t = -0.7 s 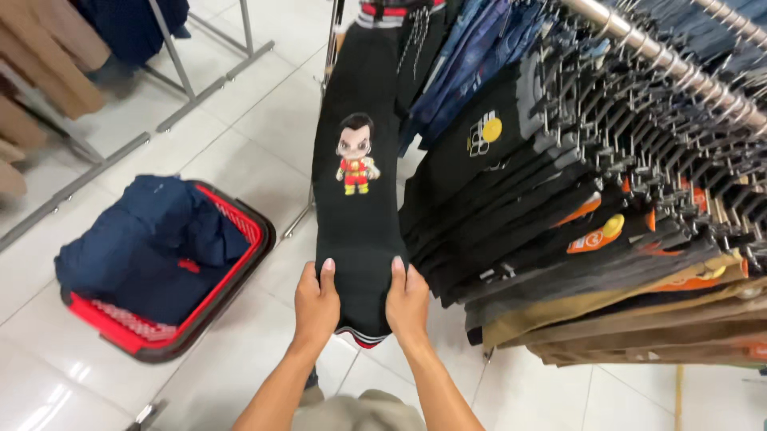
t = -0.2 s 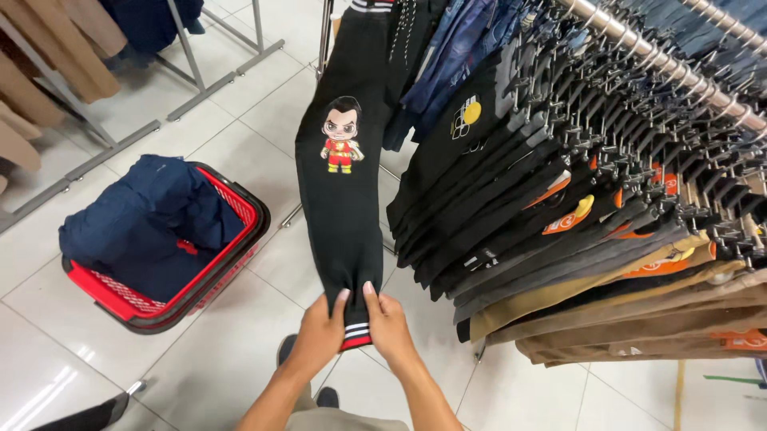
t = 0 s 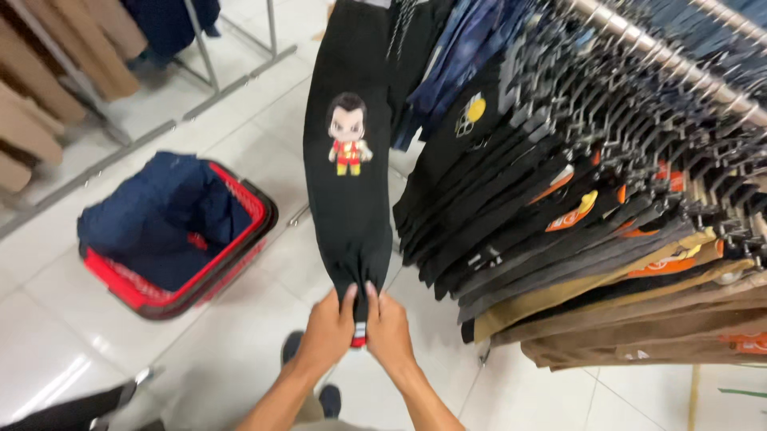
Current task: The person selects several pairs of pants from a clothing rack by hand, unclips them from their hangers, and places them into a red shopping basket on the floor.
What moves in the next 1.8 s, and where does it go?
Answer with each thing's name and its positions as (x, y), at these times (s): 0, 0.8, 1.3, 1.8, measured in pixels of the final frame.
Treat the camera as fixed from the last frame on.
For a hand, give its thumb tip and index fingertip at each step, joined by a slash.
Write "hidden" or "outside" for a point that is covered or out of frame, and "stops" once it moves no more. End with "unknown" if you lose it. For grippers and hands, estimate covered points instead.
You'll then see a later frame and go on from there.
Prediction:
black jogger pants with cartoon superhero print: (350, 162) (366, 167) (363, 166) (334, 124)
left hand: (353, 288)/(358, 296) (353, 302)/(362, 307) (332, 302)/(330, 330) (297, 237)/(294, 258)
right hand: (370, 288)/(366, 310) (393, 306)/(386, 339) (378, 313)/(383, 349) (346, 277)/(340, 298)

